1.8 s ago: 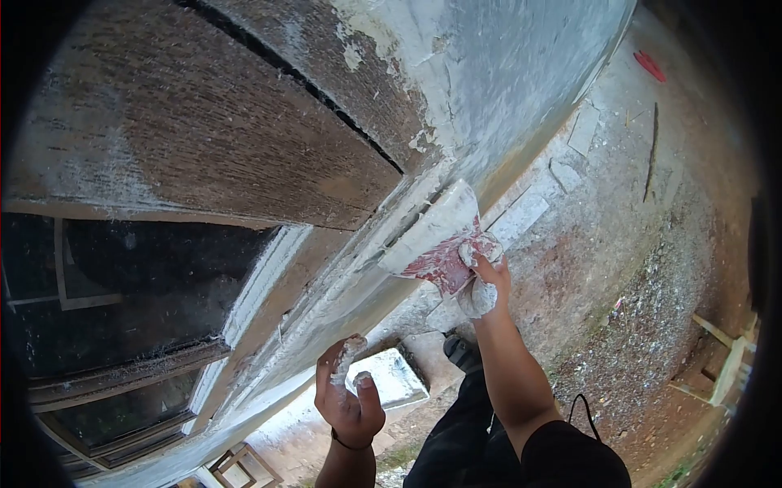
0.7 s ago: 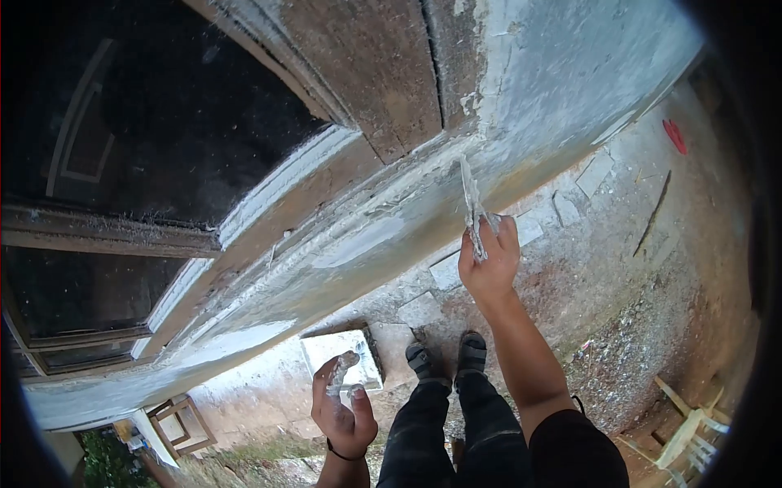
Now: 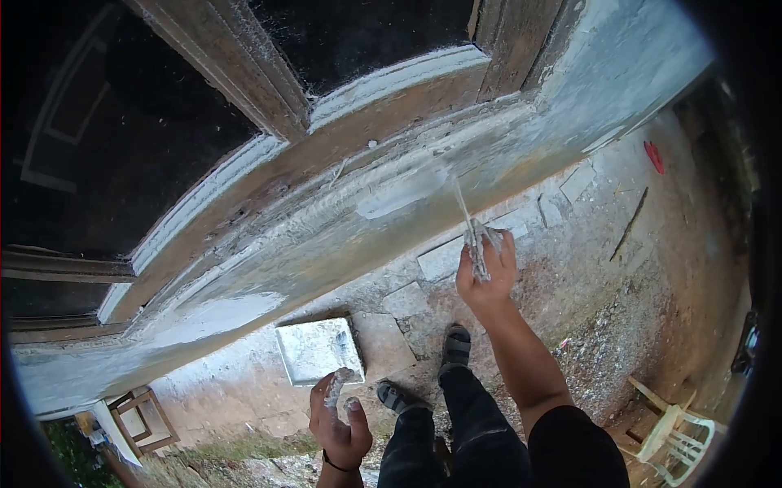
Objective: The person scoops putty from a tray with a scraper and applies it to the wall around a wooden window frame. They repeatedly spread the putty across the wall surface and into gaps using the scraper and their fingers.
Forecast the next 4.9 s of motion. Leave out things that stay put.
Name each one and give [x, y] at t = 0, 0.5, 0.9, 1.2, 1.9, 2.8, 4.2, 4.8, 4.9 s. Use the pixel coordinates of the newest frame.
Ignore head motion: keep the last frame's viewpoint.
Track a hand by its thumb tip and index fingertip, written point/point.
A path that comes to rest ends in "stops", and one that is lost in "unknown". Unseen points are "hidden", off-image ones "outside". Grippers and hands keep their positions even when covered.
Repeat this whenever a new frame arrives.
red putty-covered scraper: [472, 232] [369, 241] [440, 247] [490, 177] [220, 327] [235, 301] [205, 311] [315, 276] [275, 292]
left hand: [354, 400]/[343, 377] [321, 416]/[315, 392] [332, 405]/[323, 380] [343, 404]/[331, 381] [248, 447]/[241, 428] [235, 449]/[227, 432] [229, 453]/[223, 433] [240, 427]/[231, 409] [230, 422]/[224, 401]
right hand: [469, 248]/[474, 235] [366, 275]/[368, 261] [443, 275]/[449, 260] [493, 205]/[497, 193] [236, 357]/[225, 343] [234, 323]/[232, 313] [204, 337]/[203, 318] [317, 302]/[323, 285] [275, 313]/[277, 301]

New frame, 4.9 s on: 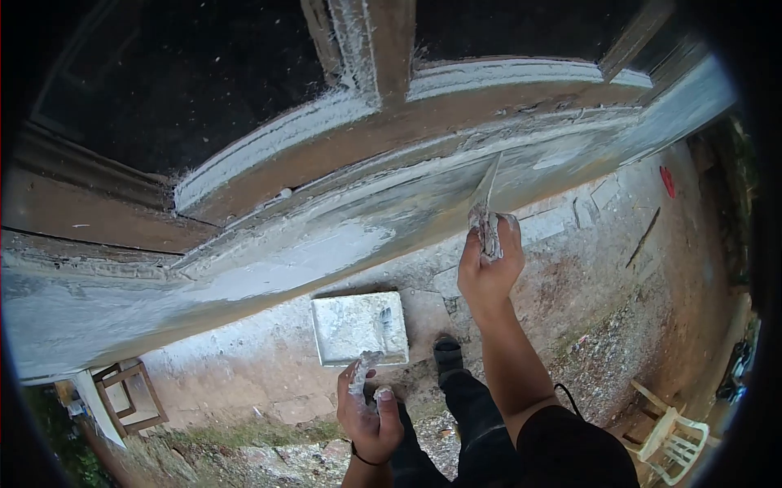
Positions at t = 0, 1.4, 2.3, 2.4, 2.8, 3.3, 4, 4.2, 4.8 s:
red putty-covered scraper: [485, 207] [308, 381] [394, 325] [388, 326] [380, 326] [377, 339] [376, 351] [363, 364] hidden
left hand: [383, 393]/[366, 362] [266, 442]/[259, 427] [357, 364]/[356, 367] [358, 362]/[357, 365] [357, 360]/[355, 364] [351, 361]/[353, 363] [356, 376]/[357, 376] [340, 388]/[343, 381] unknown
right hand: [477, 234]/[485, 219] [322, 381]/[321, 358] [392, 320]/[400, 316] [386, 318]/[394, 314] [377, 320]/[381, 315] [375, 333]/[380, 334] [379, 345]/[379, 340] [373, 360]/[373, 350] unknown

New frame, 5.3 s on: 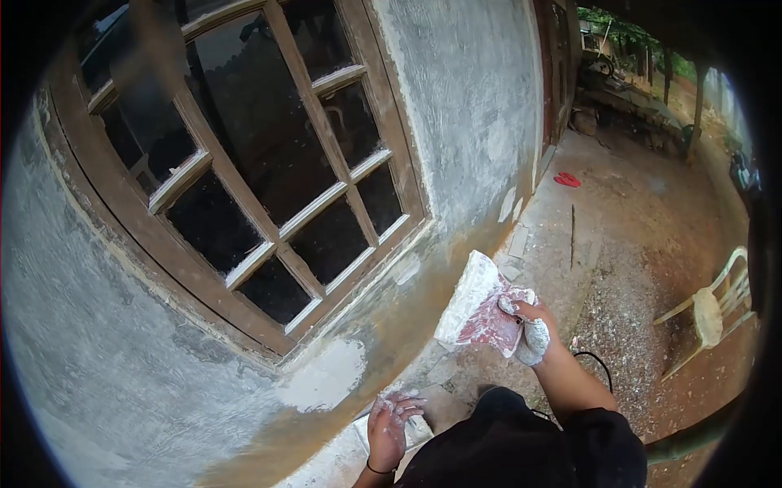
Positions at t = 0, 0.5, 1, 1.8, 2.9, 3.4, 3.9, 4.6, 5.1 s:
red putty-covered scraper: [484, 310] [502, 195] [474, 143] [433, 87] [408, 74] stops
left hand: [387, 404]/[400, 393] [446, 280]/[448, 274] [454, 176]/[450, 178] [430, 148]/[421, 151] [445, 153]/[434, 154] [446, 157]/[435, 156] [436, 136]/[422, 137] [405, 94]/[391, 86] unknown
right hand: [509, 304]/[497, 291] [519, 186]/[508, 185] [491, 139]/[481, 134] [447, 92]/[441, 89] [427, 78]/[423, 77] [425, 80]/[418, 79] [425, 81]/[416, 76] [430, 79]/[421, 75] [431, 79]/[421, 75]

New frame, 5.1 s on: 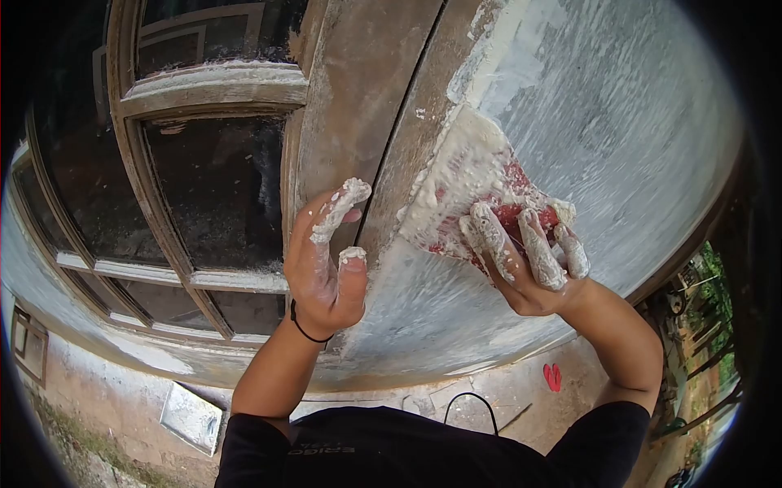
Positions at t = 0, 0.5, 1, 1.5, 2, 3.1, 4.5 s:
red putty-covered scraper: [474, 193] [475, 193] [486, 192] [490, 196] [490, 192] [554, 220] [502, 212]
right hand: [500, 257]/[486, 231] [498, 260]/[486, 237] [509, 261]/[494, 238] [505, 268]/[487, 247] [520, 260]/[503, 242] [566, 281]/[572, 241] [514, 242]/[519, 225]

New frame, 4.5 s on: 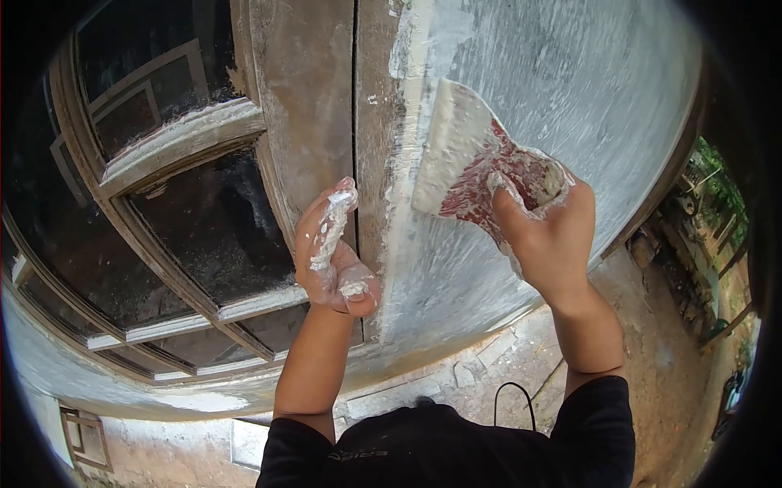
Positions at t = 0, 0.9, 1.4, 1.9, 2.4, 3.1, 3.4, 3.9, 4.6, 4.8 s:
red putty-covered scraper: [477, 165] [467, 165] [413, 185] [469, 168] [449, 162] [456, 171] [509, 190] [378, 184] [485, 187] [501, 210]
left hand: [361, 313]/[329, 201] [352, 329]/[335, 204] [292, 414]/[279, 293] [324, 422]/[298, 299] [304, 442]/[270, 331] [276, 445]/[252, 343] [293, 435]/[278, 335] [262, 442]/[246, 351] [289, 429]/[272, 338] [286, 424]/[271, 335]
right hand: [497, 189]/[497, 172] [466, 205]/[488, 182] [399, 232]/[429, 204] [496, 184]/[495, 173] [423, 208]/[455, 174] [480, 190]/[485, 173] [508, 216]/[519, 196] [346, 244]/[384, 208] [508, 202]/[511, 190] [507, 234]/[516, 217]

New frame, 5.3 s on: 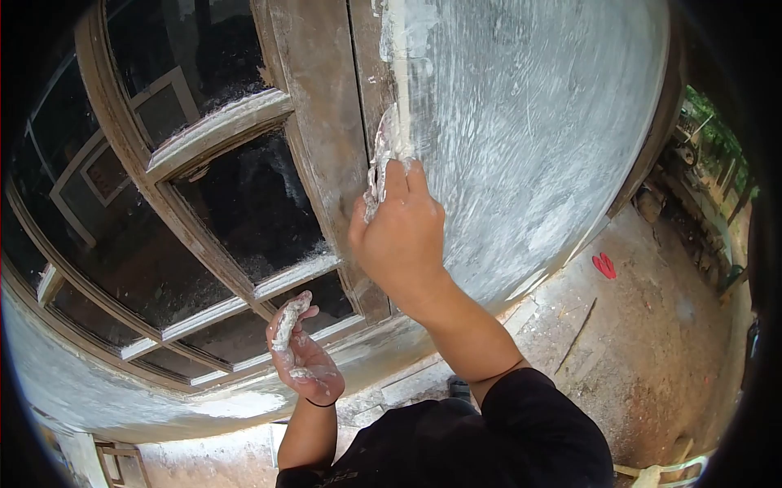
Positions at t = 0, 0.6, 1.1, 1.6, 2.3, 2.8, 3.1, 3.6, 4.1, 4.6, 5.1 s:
red putty-covered scraper: [384, 156] [432, 160] [473, 169] [390, 173] [426, 179] [480, 190] [428, 197] [416, 225] [457, 201] [418, 213] [419, 257]
left hand: [301, 383]/[286, 307] [327, 369]/[311, 294] [331, 355]/[316, 285] [296, 373]/[286, 304] [349, 345]/[331, 280] unknown
right hand: [364, 199]/[391, 166] [451, 179]/[450, 164] [480, 192]/[487, 170] [372, 211]/[395, 172] [448, 194]/[450, 180] [484, 208]/[490, 190] [412, 225]/[436, 192] [422, 248]/[428, 227] [469, 216]/[480, 196] [399, 249]/[417, 218] [414, 279]/[428, 252]

